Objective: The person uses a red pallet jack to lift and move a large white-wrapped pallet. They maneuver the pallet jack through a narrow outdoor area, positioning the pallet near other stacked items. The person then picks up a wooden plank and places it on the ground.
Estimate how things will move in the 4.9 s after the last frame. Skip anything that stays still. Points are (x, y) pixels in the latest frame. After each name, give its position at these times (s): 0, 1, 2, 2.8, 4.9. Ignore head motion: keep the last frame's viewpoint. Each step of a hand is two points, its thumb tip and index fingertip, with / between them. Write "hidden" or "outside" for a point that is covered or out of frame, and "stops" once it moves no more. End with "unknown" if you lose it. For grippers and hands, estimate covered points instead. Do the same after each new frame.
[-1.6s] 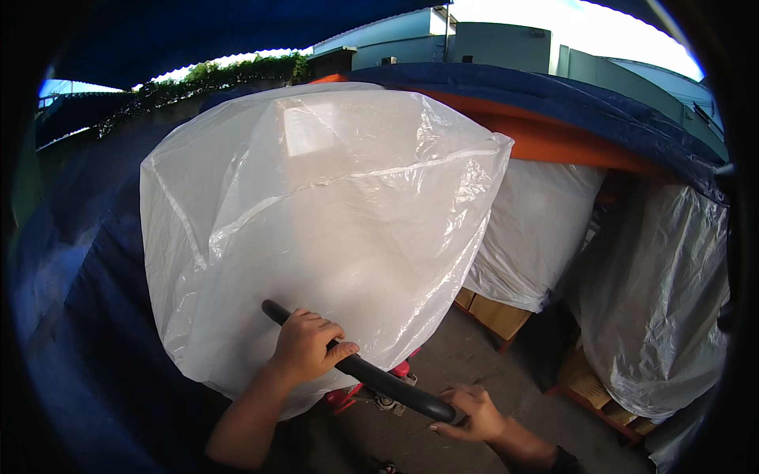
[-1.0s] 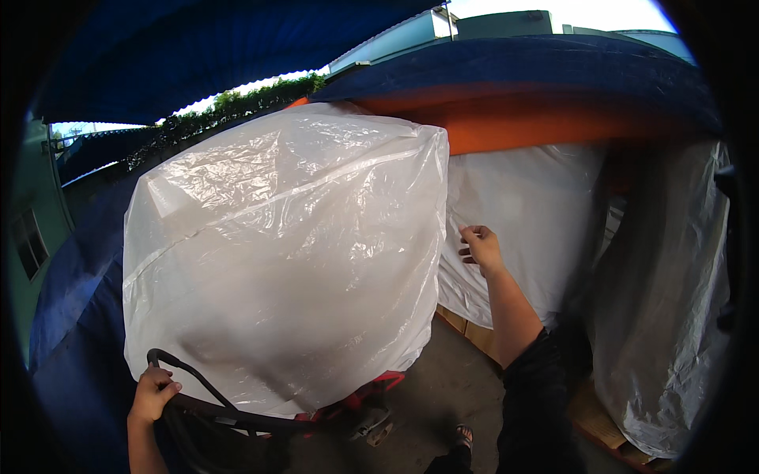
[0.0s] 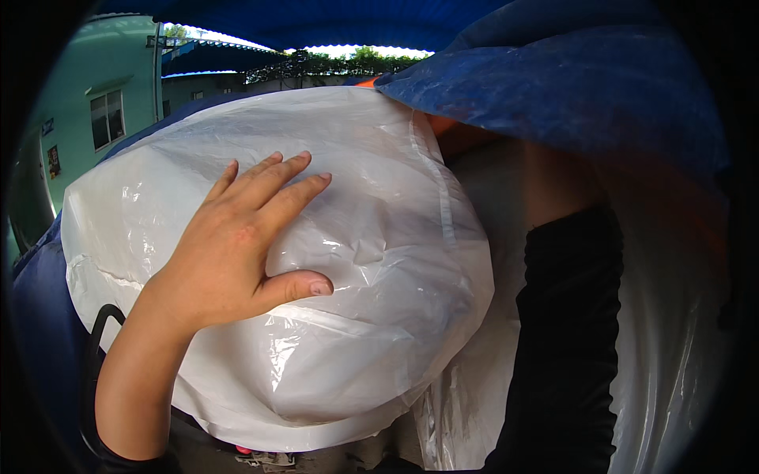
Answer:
red pallet jack: (243, 453) (243, 453) outside (138, 470) hidden
large white-wrapped pallet: (291, 261) (291, 261) (134, 411) (140, 407) hidden
blue and orange tarp: (569, 101) (482, 50) hidden hidden hidden
left hand: (318, 290)/(296, 206) (334, 265)/(310, 201) (90, 347)/(105, 350) (101, 347)/(99, 336) unknown
right hand: (541, 133)/(556, 137) (584, 137)/(592, 140) (84, 436)/(100, 413) (189, 438)/(209, 440) unknown

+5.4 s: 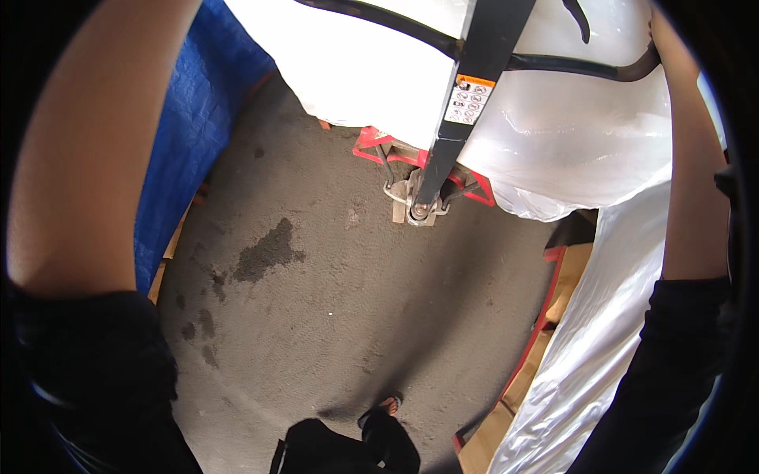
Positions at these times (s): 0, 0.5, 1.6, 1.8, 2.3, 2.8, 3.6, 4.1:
red pallet jack: hidden (426, 159) (185, 100) (188, 79) (199, 91) (170, 137) (135, 211) (113, 272)
large white-wrapped pallet: hidden (489, 60) (537, 64) stops

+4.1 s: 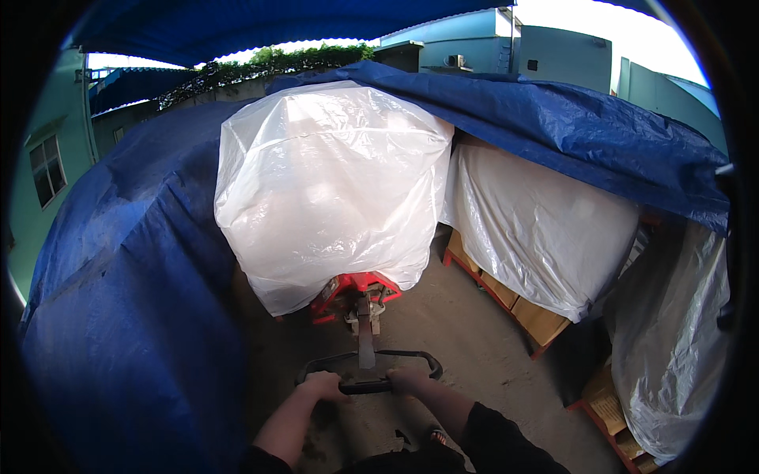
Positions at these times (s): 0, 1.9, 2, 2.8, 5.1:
red pallet jack: (363, 314) outside outside hidden hidden
left hand: (346, 401)/(337, 390) outside unknown

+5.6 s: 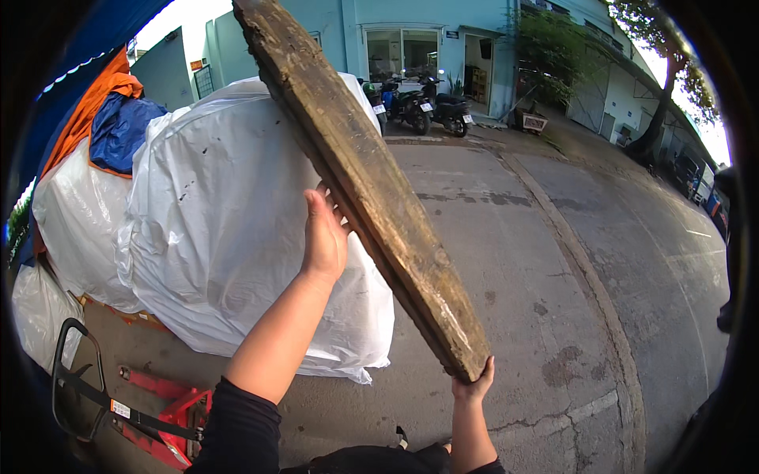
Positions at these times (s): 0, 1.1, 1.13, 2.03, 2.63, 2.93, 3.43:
wooden plank: (368, 190) (509, 134) (508, 142) (394, 119) (303, 130) (265, 147) (213, 176)
left hand: (329, 203)/(341, 190) (454, 206)/(442, 207) (445, 200)/(431, 202) (393, 155)/(392, 160) (361, 191)/(366, 196) (318, 180)/(322, 184) (304, 170)/(308, 173)
right hand: (497, 358)/(480, 346) (532, 137)/(533, 121) (525, 142)/(523, 125) (395, 103)/(390, 95) (300, 106)/(294, 99) (260, 119)/(255, 116) (204, 151)/(198, 151)

